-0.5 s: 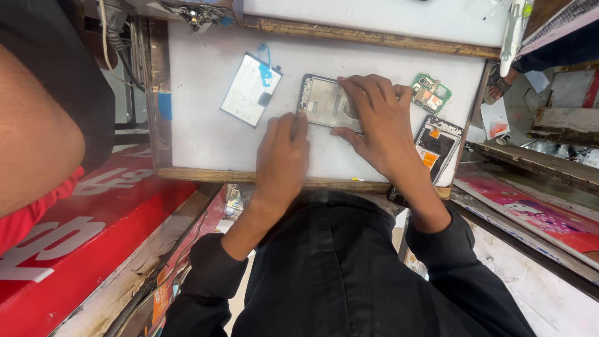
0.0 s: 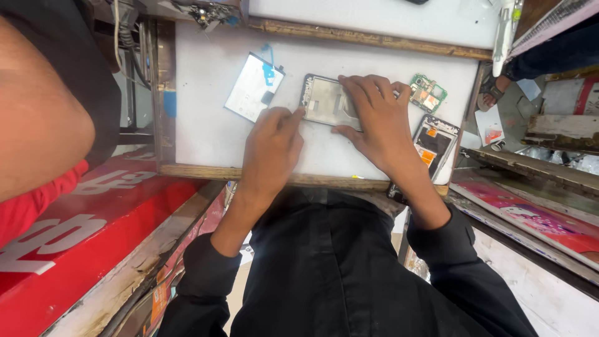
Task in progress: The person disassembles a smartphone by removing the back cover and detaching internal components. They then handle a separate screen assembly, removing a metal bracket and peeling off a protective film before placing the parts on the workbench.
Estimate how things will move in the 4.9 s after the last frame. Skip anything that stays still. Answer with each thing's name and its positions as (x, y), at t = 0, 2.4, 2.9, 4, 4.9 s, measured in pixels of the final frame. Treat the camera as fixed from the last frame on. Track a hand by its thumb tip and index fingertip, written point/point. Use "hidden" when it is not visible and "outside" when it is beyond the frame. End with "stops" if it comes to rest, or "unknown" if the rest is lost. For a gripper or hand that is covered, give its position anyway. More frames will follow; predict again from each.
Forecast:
metal tweezers: hidden (462, 24) hidden (328, 76) (329, 78)
left hand: (298, 133)/(303, 110) (303, 145)/(302, 113) stops
right hand: (333, 132)/(344, 77) (447, 3)/(444, 3) (328, 93)/(311, 92) (319, 90)/(302, 94) (323, 91)/(306, 94)

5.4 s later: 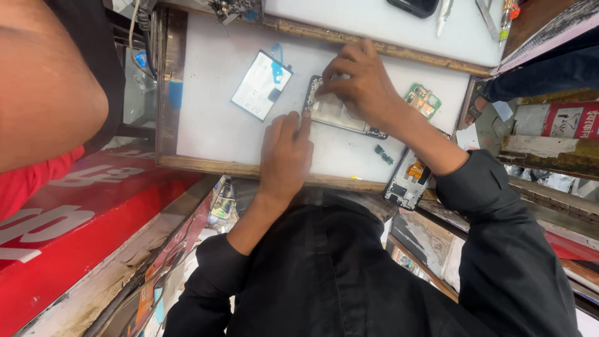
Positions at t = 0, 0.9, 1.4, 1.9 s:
metal tweezers: (335, 77) (442, 53) (470, 37) (383, 76)
right hand: (327, 89)/(310, 91) (440, 74)/(445, 42) (475, 61)/(492, 42) (406, 81)/(412, 77)

